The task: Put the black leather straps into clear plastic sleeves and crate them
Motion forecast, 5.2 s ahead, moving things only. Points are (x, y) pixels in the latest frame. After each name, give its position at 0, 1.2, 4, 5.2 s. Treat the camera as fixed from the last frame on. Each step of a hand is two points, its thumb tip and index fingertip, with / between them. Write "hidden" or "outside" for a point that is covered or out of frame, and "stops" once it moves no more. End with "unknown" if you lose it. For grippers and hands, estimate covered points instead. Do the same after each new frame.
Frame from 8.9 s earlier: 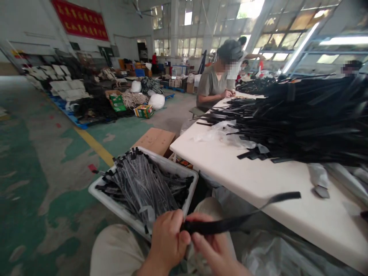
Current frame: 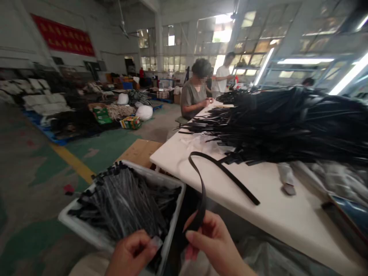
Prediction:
black leather strap: (194, 156) (186, 163) (194, 246) (241, 199)
clear plastic sleeve: (155, 245) (155, 260) outside outside
left hand: (156, 243)/(150, 257) (152, 255)/(147, 275) outside/(168, 236) (157, 209)/(167, 207)
right hand: (185, 235)/(186, 233) (155, 240)/(163, 241) (193, 240)/(192, 253) (152, 197)/(167, 212)

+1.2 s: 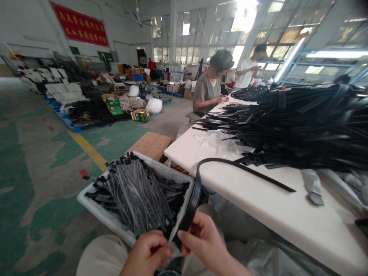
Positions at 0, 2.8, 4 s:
black leather strap: (206, 160) (219, 245) (279, 206)
clear plastic sleeve: (173, 250) (135, 264) (152, 267)
left hand: (172, 246)/(164, 263) (189, 272)/(187, 230) (178, 203)/(187, 201)
right hand: (176, 233)/(182, 234) (219, 240)/(215, 251) (179, 192)/(191, 208)

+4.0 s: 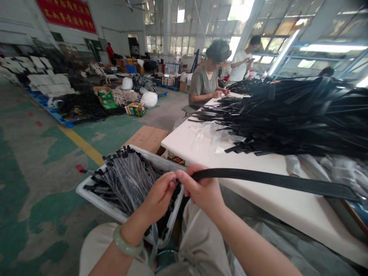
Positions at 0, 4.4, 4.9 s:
right hand: (176, 171)/(187, 185) (279, 129)/(283, 132) (264, 136)/(260, 141)

